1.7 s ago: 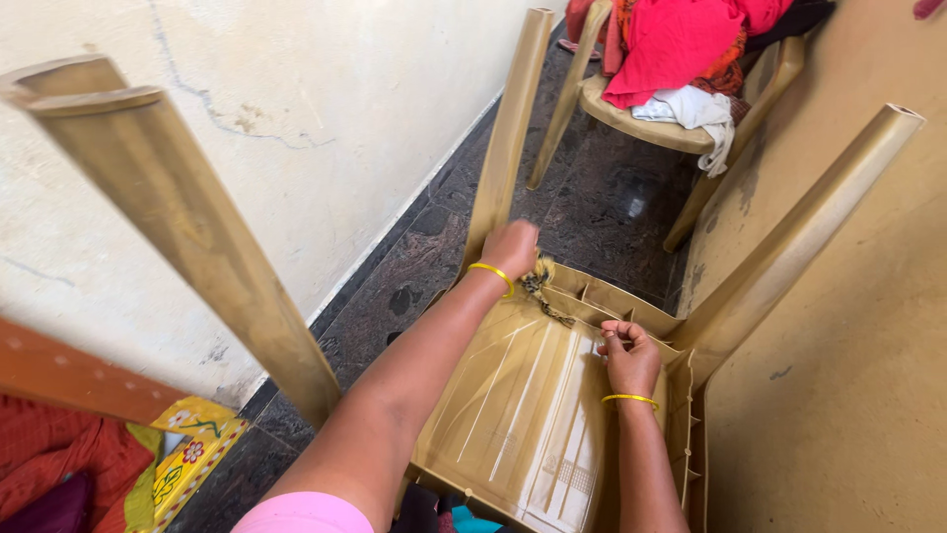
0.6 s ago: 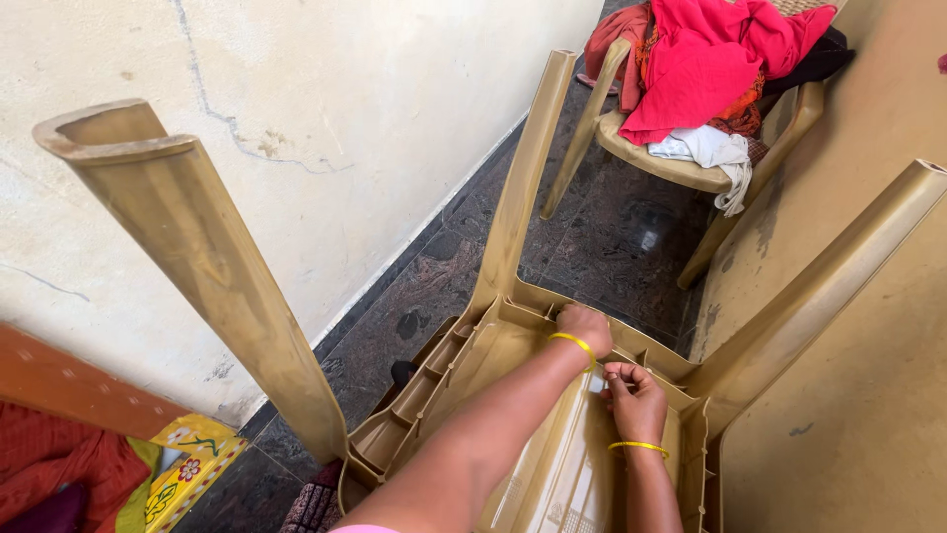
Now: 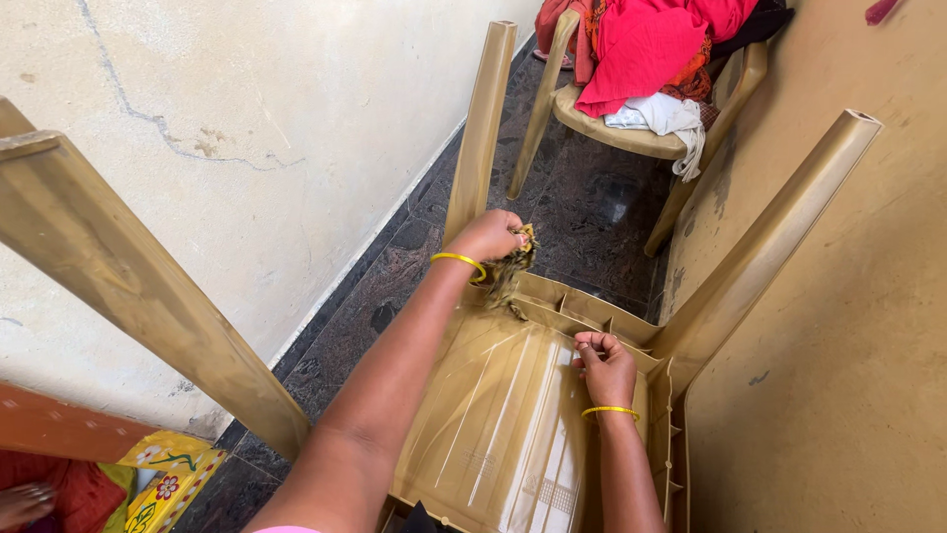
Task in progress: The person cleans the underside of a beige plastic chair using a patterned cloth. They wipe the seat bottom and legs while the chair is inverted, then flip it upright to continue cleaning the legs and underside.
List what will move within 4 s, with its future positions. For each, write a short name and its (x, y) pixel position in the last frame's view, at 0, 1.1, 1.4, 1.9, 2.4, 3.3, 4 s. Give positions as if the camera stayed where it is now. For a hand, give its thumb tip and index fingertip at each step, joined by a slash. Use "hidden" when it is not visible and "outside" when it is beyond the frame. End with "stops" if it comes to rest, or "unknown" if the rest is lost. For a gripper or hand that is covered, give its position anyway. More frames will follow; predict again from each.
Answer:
yellow and black patterned cloth: (512, 266) (558, 260) (572, 320) (567, 316) (560, 383) (625, 322) (644, 334)
left hand: (523, 242)/(520, 235) (565, 244)/(560, 241) (580, 303)/(564, 295) (567, 297)/(563, 295) (526, 347)/(521, 316) stops
right hand: (581, 342)/(579, 339) (584, 344)/(578, 340) (586, 345)/(583, 341) (618, 345)/(616, 339) (615, 337)/(609, 339) (631, 299)/(642, 299) (671, 317)/(675, 309)

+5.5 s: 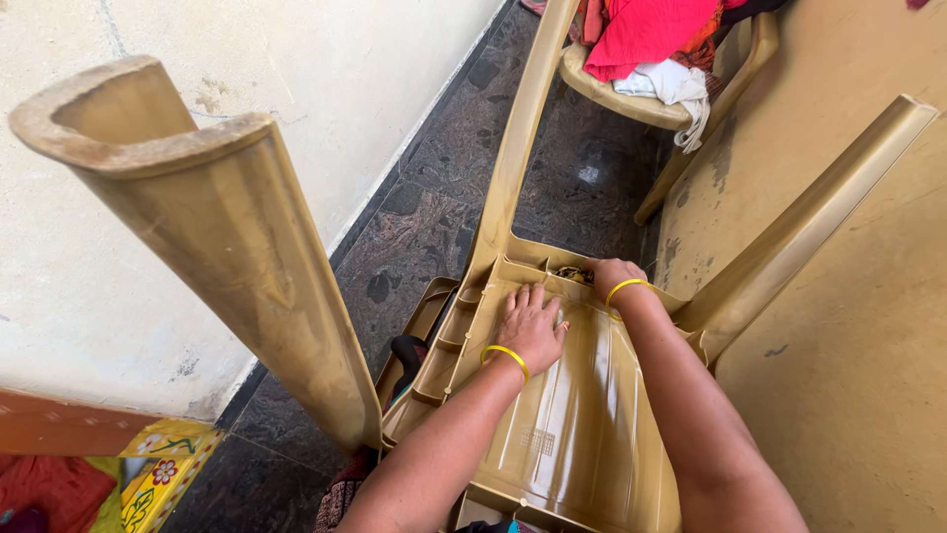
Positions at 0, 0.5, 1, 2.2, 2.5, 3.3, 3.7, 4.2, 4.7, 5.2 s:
yellow and black patterned cloth: (577, 275) (641, 296) (669, 311) (726, 303) (702, 333) (717, 370) (657, 359) (561, 307) (488, 260) (478, 257)
left hand: (565, 325)/(555, 298) (568, 326)/(557, 299) (565, 327)/(554, 302) (568, 331)/(558, 305) (565, 333)/(555, 307) (566, 331)/(556, 305) (564, 315)/(559, 294) (585, 342)/(586, 310) (489, 257)/(477, 231) (469, 289)/(468, 277)
right hand: (601, 282)/(581, 264) (651, 286)/(657, 296) (682, 309)/(678, 303) (740, 326)/(750, 317) (718, 370)/(720, 355) (727, 405)/(725, 398) (698, 396)/(683, 350) (637, 331)/(633, 324) (629, 338)/(623, 329) (621, 349)/(617, 341)

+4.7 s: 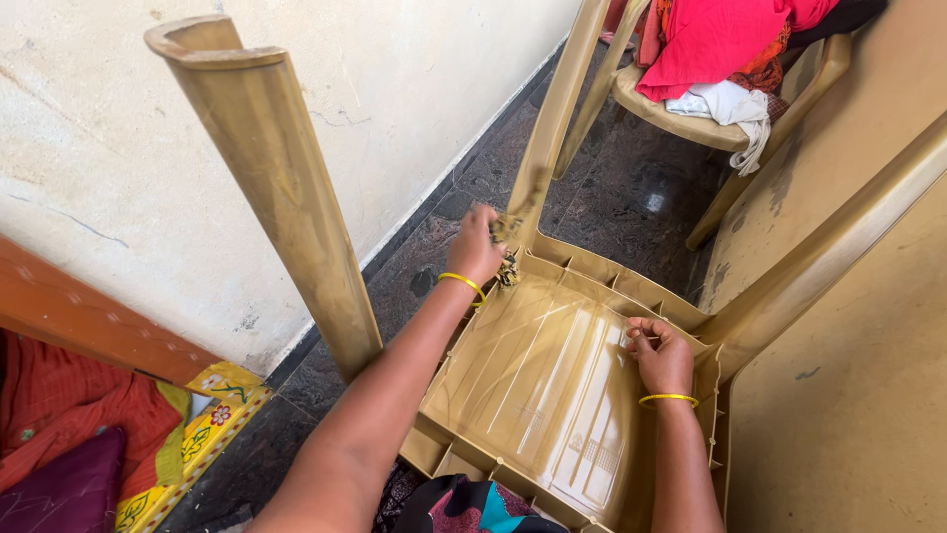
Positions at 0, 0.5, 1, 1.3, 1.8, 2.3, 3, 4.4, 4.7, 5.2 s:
yellow and black patterned cloth: (505, 249) (501, 250) (484, 305) (482, 303) (491, 298) (506, 313) (517, 277) (626, 489) (639, 439) (558, 288)
left hand: (504, 245)/(495, 221) (489, 278)/(490, 268) (460, 292)/(469, 289) (465, 283)/(480, 277) (472, 302)/(471, 299) (488, 285)/(499, 274) (516, 331)/(514, 329) (494, 319)/(509, 295) (494, 320)/(508, 299) (491, 326)/(504, 311)
right hand: (634, 330)/(630, 321) (626, 340)/(624, 333) (619, 343)/(616, 336) (622, 345)/(619, 337) (622, 346)/(619, 337) (622, 348)/(618, 340) (619, 348)/(616, 337) (665, 492)/(655, 508) (676, 391)/(645, 401) (563, 323)/(551, 298)

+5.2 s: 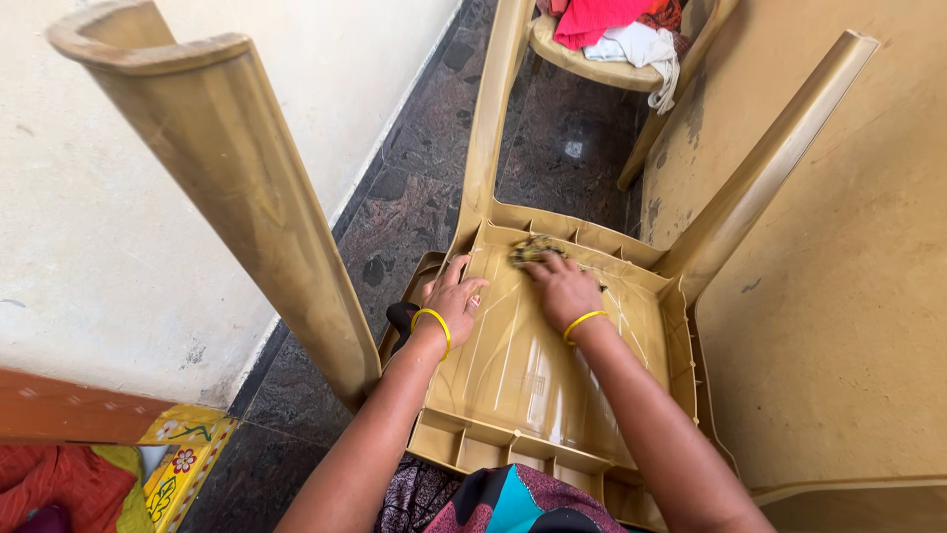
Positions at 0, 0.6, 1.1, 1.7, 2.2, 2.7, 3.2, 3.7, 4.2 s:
yellow and black patterned cloth: (536, 253) (662, 311) (688, 427) (638, 293) (591, 340) (639, 460) (449, 397) (532, 253) (545, 262)
left hand: (474, 302)/(485, 285) (479, 305)/(490, 295) (480, 310)/(489, 299) (483, 307)/(490, 297) (476, 307)/(488, 297) (485, 294)/(487, 271) (466, 270)/(472, 255) (493, 297)/(490, 257) (547, 269)/(549, 252)
right hand: (544, 287)/(529, 264) (664, 337)/(665, 341) (700, 396)/(688, 399) (634, 308)/(636, 285) (599, 343)/(579, 324) (663, 465)/(648, 463) (456, 384)/(453, 387) (609, 276)/(606, 272) (595, 284)/(594, 282)

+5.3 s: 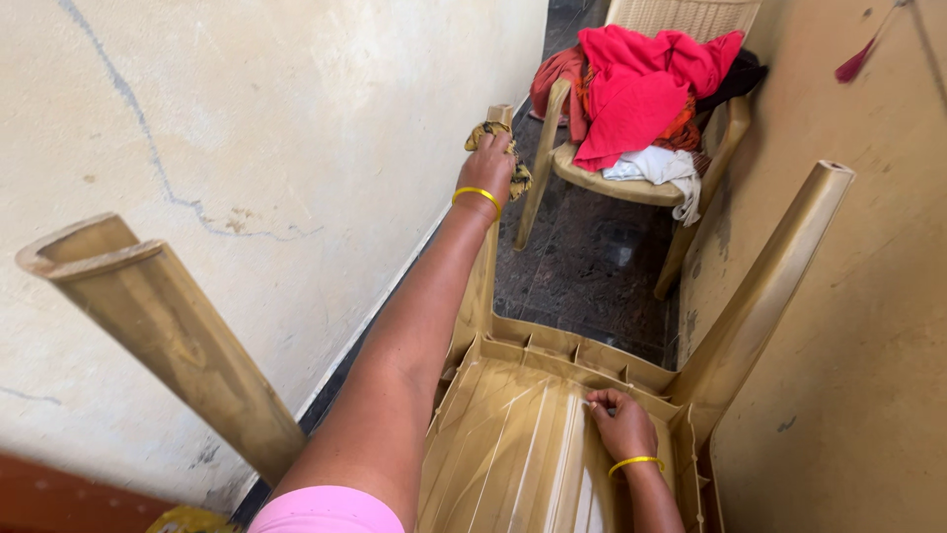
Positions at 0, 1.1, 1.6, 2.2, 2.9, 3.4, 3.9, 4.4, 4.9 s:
yellow and black patterned cloth: (500, 157) (463, 325) (494, 394) (487, 402) (479, 341) (466, 524) (536, 385) (612, 385) (617, 419)
left hand: (503, 166)/(507, 168) (462, 344)/(453, 337) (496, 388)/(492, 382) (442, 374)/(432, 359) (440, 360)/(438, 362) (435, 355)/(439, 362) (439, 358)/(437, 362) (443, 366)/(434, 363) (447, 374)/(433, 366)
right hand: (592, 404)/(593, 400) (593, 397)/(593, 393) (593, 404)/(593, 401) (506, 427)/(509, 388) (478, 373)/(477, 353) outside/(488, 529) (533, 357)/(523, 337) (618, 403)/(620, 392) outside

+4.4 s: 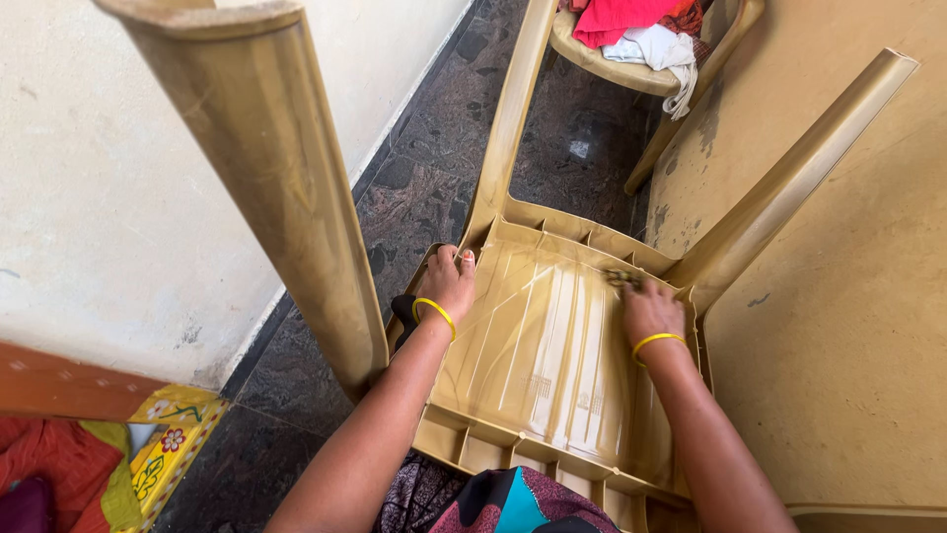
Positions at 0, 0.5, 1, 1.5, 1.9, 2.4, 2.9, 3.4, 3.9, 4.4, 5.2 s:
yellow and black patterned cloth: (624, 281) (634, 309) (645, 343) (566, 348) (521, 430) (640, 433) (619, 403) (715, 339) (689, 321) (711, 361) hidden
left hand: (469, 254)/(454, 252) (473, 262)/(454, 254) (476, 268)/(453, 251) (474, 268)/(450, 257) (475, 267)/(452, 249) (478, 272)/(451, 251) (474, 273)/(448, 253) (553, 310)/(547, 260) (577, 356)/(588, 324) (579, 348)/(587, 317) (576, 345)/(585, 316)
right hand: (629, 297)/(628, 288) (677, 410)/(679, 410) (668, 297)/(669, 284) (563, 375)/(554, 348) (573, 443)/(540, 445) (640, 360)/(622, 346) (616, 398)/(632, 376) (747, 364)/(756, 343) (713, 372)/(699, 342) (744, 376)/(729, 370) (695, 400)/(682, 376)

